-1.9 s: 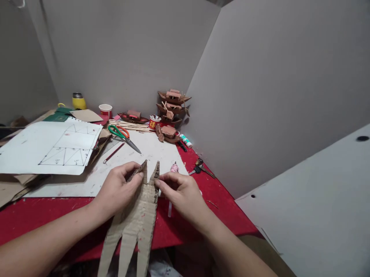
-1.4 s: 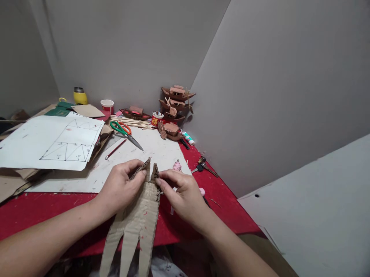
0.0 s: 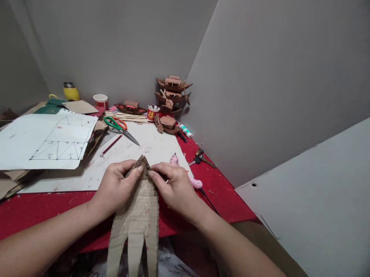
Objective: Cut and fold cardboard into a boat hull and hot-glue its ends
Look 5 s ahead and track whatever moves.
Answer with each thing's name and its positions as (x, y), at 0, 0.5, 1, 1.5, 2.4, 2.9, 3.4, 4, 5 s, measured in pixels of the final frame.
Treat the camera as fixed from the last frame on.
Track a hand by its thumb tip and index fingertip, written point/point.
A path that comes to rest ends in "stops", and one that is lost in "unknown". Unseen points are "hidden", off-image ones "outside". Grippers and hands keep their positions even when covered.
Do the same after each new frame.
brown cardboard boat hull: (138, 215) (138, 214) (139, 216) (140, 219) (140, 219) (143, 221) (148, 218) (150, 219) (145, 214)
left hand: (145, 168)/(151, 170) (143, 166)/(148, 168) (142, 168)/(138, 174) (142, 169)/(140, 179) (144, 165)/(146, 168) (144, 166)/(144, 175) (140, 155)/(139, 143) (137, 153)/(140, 153) (147, 166)/(147, 165)
right hand: (151, 172)/(146, 177) (150, 169)/(145, 172) (152, 168)/(147, 172) (151, 170)/(146, 175) (151, 170)/(146, 171) (151, 171)/(146, 173) (154, 170)/(149, 170) stops

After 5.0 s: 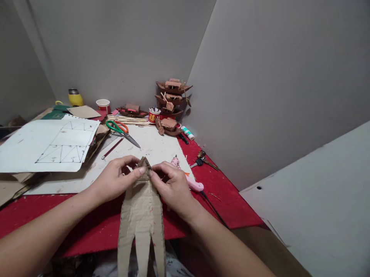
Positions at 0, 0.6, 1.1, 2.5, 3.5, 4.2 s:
brown cardboard boat hull: (143, 216) (139, 216) (141, 214) (138, 213) (133, 214) (134, 213)
left hand: (145, 169)/(146, 168) (145, 173)/(143, 183) (145, 170)/(145, 180) (144, 169)/(146, 174) (140, 170)/(142, 175) (139, 168)/(141, 172)
right hand: (152, 173)/(148, 174) (150, 174)/(146, 177) (149, 173)/(148, 170) (149, 175)/(145, 180) (146, 168)/(140, 172) (146, 168)/(142, 164)

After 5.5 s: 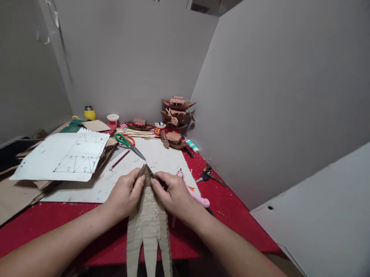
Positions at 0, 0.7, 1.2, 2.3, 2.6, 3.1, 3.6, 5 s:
left hand: (145, 176)/(147, 182) (144, 179)/(144, 186) (148, 176)/(151, 178) (148, 175)/(154, 173) (148, 177)/(154, 174) (149, 179)/(152, 173) (143, 177)/(148, 170) (145, 179)/(148, 176)
right hand: (152, 180)/(153, 188) (151, 181)/(147, 187) (152, 181)/(150, 189) (149, 181)/(146, 187) (150, 181)/(146, 187) (150, 181)/(147, 188) (151, 182)/(148, 182) (151, 180)/(147, 178)

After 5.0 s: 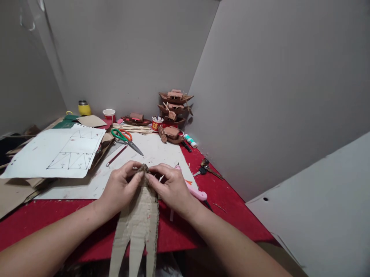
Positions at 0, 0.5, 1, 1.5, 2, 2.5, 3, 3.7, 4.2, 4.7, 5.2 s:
brown cardboard boat hull: (139, 219) (143, 222) (147, 222) (148, 226) (150, 224) (151, 227) (122, 213) (99, 206) (128, 206) (135, 202) (137, 204)
pink hot glue gun: (185, 181) (185, 181) (185, 181) (185, 181) (185, 181) (185, 181) (185, 181) (198, 180) (227, 150) (182, 157) (167, 183)
left hand: (142, 174)/(145, 171) (144, 176)/(145, 179) (143, 175)/(145, 178) (144, 176)/(145, 175) (145, 176)/(147, 178) (146, 177)/(147, 181) (142, 166)/(138, 164) (136, 166)/(139, 168) (139, 164)/(136, 162) (137, 170)/(139, 168) (137, 167)/(137, 168)
right hand: (148, 176)/(144, 173) (149, 174)/(143, 174) (150, 175)/(146, 178) (149, 174)/(144, 178) (151, 176)/(146, 180) (151, 177)/(147, 181) (178, 168)/(176, 160) (199, 182)/(195, 175) (207, 160)/(195, 165) (177, 169)/(163, 167) (156, 192)/(165, 193)

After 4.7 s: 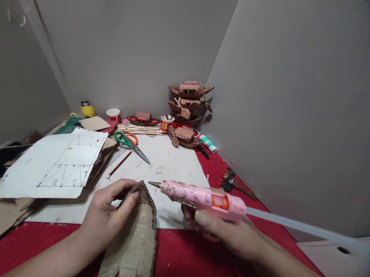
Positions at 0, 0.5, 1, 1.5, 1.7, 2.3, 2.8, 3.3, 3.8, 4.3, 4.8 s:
brown cardboard boat hull: (133, 246) (135, 248) (137, 251) (136, 251) (136, 247) (141, 266) outside outside outside (156, 276) outside
pink hot glue gun: (203, 201) (179, 228) (177, 223) (175, 223) (189, 206) (174, 190) stops
left hand: (138, 194)/(140, 190) (137, 189)/(138, 189) (141, 192)/(142, 195) (139, 192)/(141, 194) (137, 188)/(138, 191) (145, 203)/(146, 205) (150, 215)/(156, 216) (151, 215)/(153, 212) (151, 213)/(154, 217) (151, 213)/(156, 210) (154, 213)/(154, 213)
right hand: (195, 214)/(171, 198) (161, 237)/(176, 234) (160, 228)/(175, 229) (160, 232)/(175, 232) (171, 207)/(180, 210) (163, 209)/(162, 196) (162, 219)/(159, 229) (162, 221)/(155, 217) (161, 220)/(147, 214) (162, 222)/(148, 216) (161, 222)/(151, 227)

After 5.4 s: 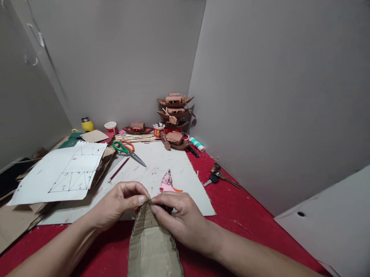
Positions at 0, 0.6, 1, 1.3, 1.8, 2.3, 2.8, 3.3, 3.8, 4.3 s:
brown cardboard boat hull: (154, 252) (156, 249) (144, 201) (144, 171) (126, 171) (154, 207) (153, 222) (153, 232) (148, 222) (155, 232)
left hand: (148, 199)/(148, 202) (137, 177)/(137, 174) (139, 195)/(136, 189) (142, 193)/(135, 207) (133, 176)/(131, 192) (148, 195)/(152, 182) (148, 197)/(152, 207) (149, 201)/(156, 204) (145, 194)/(151, 197) (151, 211)/(157, 202)
right hand: (154, 207)/(147, 215) (158, 197)/(153, 198) (173, 168)/(171, 169) (176, 167)/(174, 166) (163, 187)/(163, 181) (163, 185)/(159, 182) (160, 194)/(151, 190) (158, 200)/(152, 196) (162, 201)/(153, 199) (161, 204)/(155, 204)

